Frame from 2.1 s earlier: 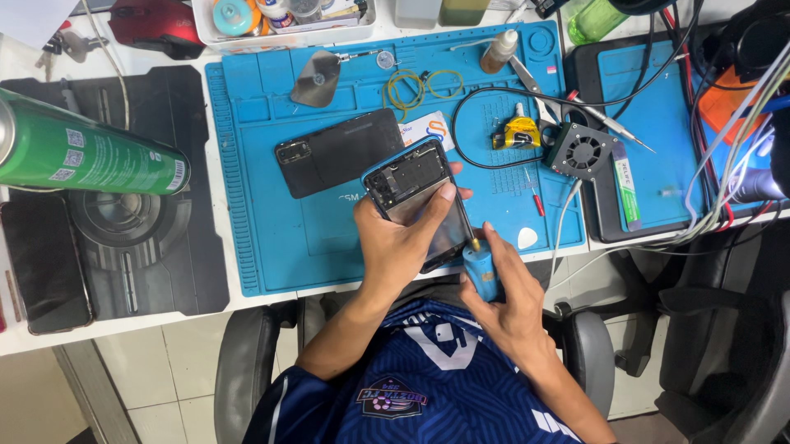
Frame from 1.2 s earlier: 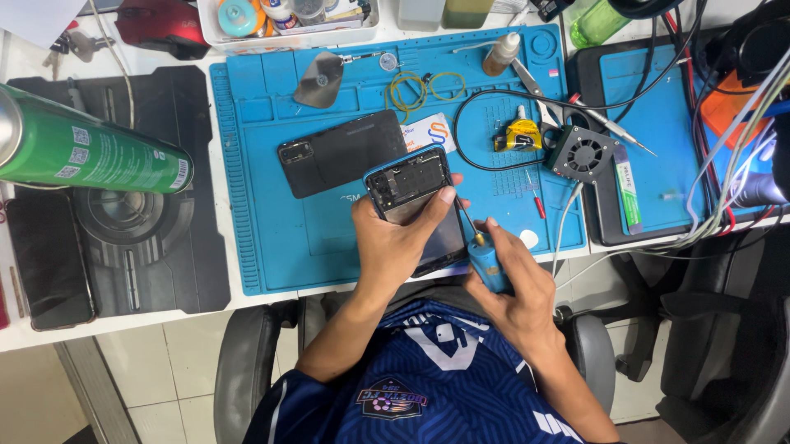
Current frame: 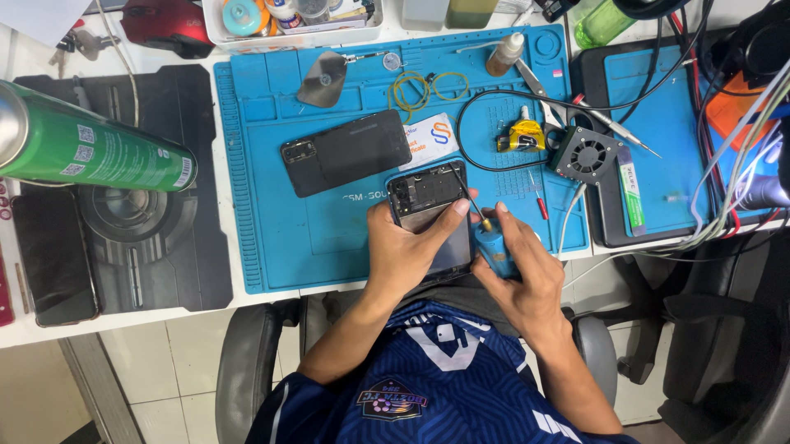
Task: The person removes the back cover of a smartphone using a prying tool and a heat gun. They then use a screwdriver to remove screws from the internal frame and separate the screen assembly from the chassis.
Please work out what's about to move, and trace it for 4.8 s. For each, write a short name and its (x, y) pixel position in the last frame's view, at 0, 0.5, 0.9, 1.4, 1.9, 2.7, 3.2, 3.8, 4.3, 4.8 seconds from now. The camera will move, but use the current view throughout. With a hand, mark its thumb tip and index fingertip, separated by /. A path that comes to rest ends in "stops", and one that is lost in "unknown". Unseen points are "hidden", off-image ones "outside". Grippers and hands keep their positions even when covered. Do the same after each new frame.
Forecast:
opened smartphone chassis: (433, 223) (437, 226) (437, 227) (441, 230) (433, 216) (431, 220) (431, 221) (428, 223) (431, 232) (418, 235)
blue rotary tool with metal rod: (494, 247) (501, 243) (507, 237) (540, 238) (484, 265) (482, 263) (487, 258) (506, 247) (525, 240) (543, 230)
left hand: (464, 204)/(464, 189) (467, 207)/(469, 195) (467, 207)/(470, 195) (460, 206)/(469, 196) (456, 187)/(460, 177) (456, 190)/(460, 182) (455, 191)/(460, 185) (453, 194)/(462, 187) (452, 202)/(463, 192) (444, 215)/(450, 209)
right hand: (478, 254)/(501, 203) (484, 249)/(509, 197) (492, 244)/(513, 193) (517, 239)/(554, 189) (468, 267)/(489, 223) (466, 268)/(489, 220) (474, 262)/(493, 212) (490, 256)/(506, 204) (508, 252)/(521, 197) (534, 243)/(529, 195)

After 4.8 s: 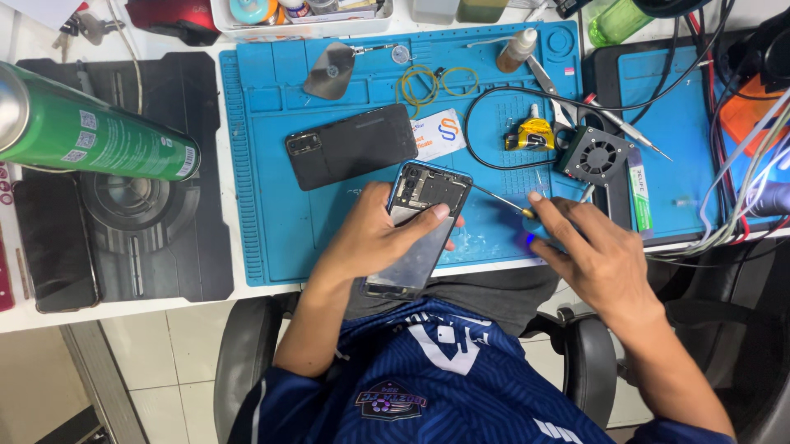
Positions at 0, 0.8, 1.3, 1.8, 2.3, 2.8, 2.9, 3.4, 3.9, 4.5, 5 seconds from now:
opened smartphone chassis: (418, 229) (407, 238) (396, 223) (402, 223) (389, 222) stops
blue rotary tool with metal rod: (546, 229) (539, 225) (552, 237) (558, 251) (552, 298) (570, 411) (577, 411) (591, 402) (586, 380) (594, 383) (690, 257)
left hand: (445, 211)/(452, 205) (444, 233)/(453, 221) (425, 239)/(433, 188) (421, 247)/(434, 194) (453, 277)/(462, 267) (423, 403)/(414, 391) (420, 397)/(417, 390) (434, 389)/(450, 357) (436, 363)/(409, 348) (425, 349)/(397, 347) (370, 146)/(373, 136)
right hand: (536, 242)/(533, 193) (531, 240)/(525, 189) (535, 250)/(538, 192) (541, 276)/(538, 221) (555, 332)/(528, 249) (613, 404)/(568, 361) (594, 403)/(567, 364) (600, 425)/(555, 350) (583, 412)/(541, 335) (595, 396)/(565, 340) (662, 280)/(681, 207)

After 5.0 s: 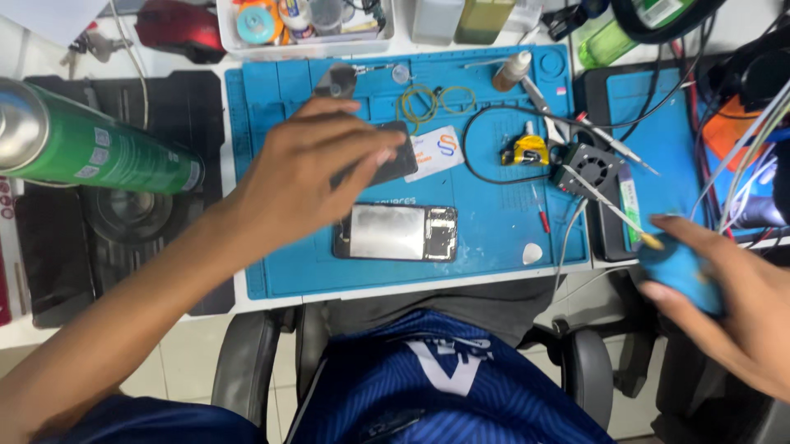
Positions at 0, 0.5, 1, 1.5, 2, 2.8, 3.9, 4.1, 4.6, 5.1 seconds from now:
opened smartphone chassis: (395, 232) (395, 232) (395, 232) (421, 249) (459, 255) (438, 257) (392, 269) (391, 269) (383, 271) (365, 254)
blue rotary tool with metal rod: (679, 271) (588, 250) (566, 263) (549, 271) (508, 314) (518, 299) (523, 287) (526, 288) (518, 283) (499, 271)
left hand: (381, 169)/(384, 160) (445, 102)/(460, 91) (423, 267)/(427, 203) (428, 261)/(434, 215) (474, 227)/(448, 174) (470, 240)/(442, 215) (439, 260)/(430, 215) (437, 260)/(431, 214) (430, 262)/(420, 225) (412, 246)/(406, 199)
right hand: (655, 293)/(668, 225) (571, 263)/(575, 208) (549, 265)/(550, 220) (535, 273)/(553, 213) (490, 323)/(528, 260) (498, 309)/(524, 252) (511, 302)/(508, 251) (514, 304)/(511, 252) (508, 301)/(500, 250) (490, 292)/(480, 237)

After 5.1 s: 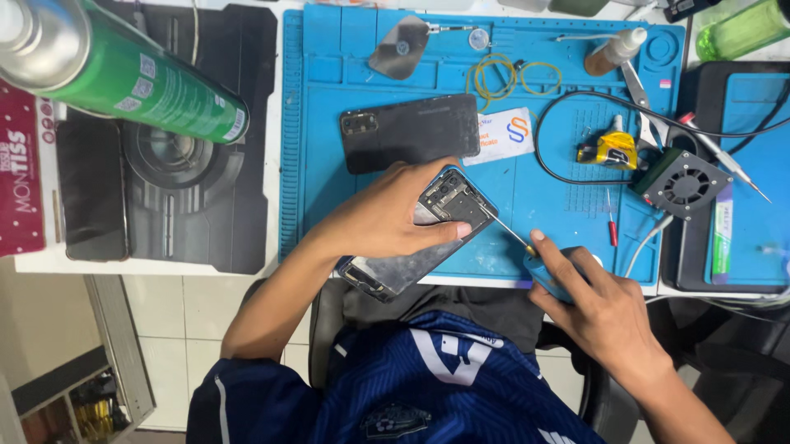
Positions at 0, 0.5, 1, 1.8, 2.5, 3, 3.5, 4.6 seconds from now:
opened smartphone chassis: (416, 234) (428, 230) (432, 239) (434, 216) (460, 190) (463, 200) stops
blue rotary tool with metal rod: (551, 273) (577, 264) (555, 273) (527, 253) (507, 252) (506, 259) (521, 267) (545, 249)
left hand: (467, 232)/(469, 176) (478, 229)/(469, 175) (482, 226)/(467, 167) (453, 168)/(419, 129) (488, 164)/(462, 113) (286, 223)/(153, 145) (59, 198)/outside (314, 317)/(225, 205)
right hand: (533, 291)/(539, 232) (552, 274)/(569, 218) (535, 292)/(546, 233) (496, 268)/(527, 209) (474, 255)/(514, 213) (475, 260)/(514, 217) (489, 267)/(528, 225) (514, 251)/(545, 206)

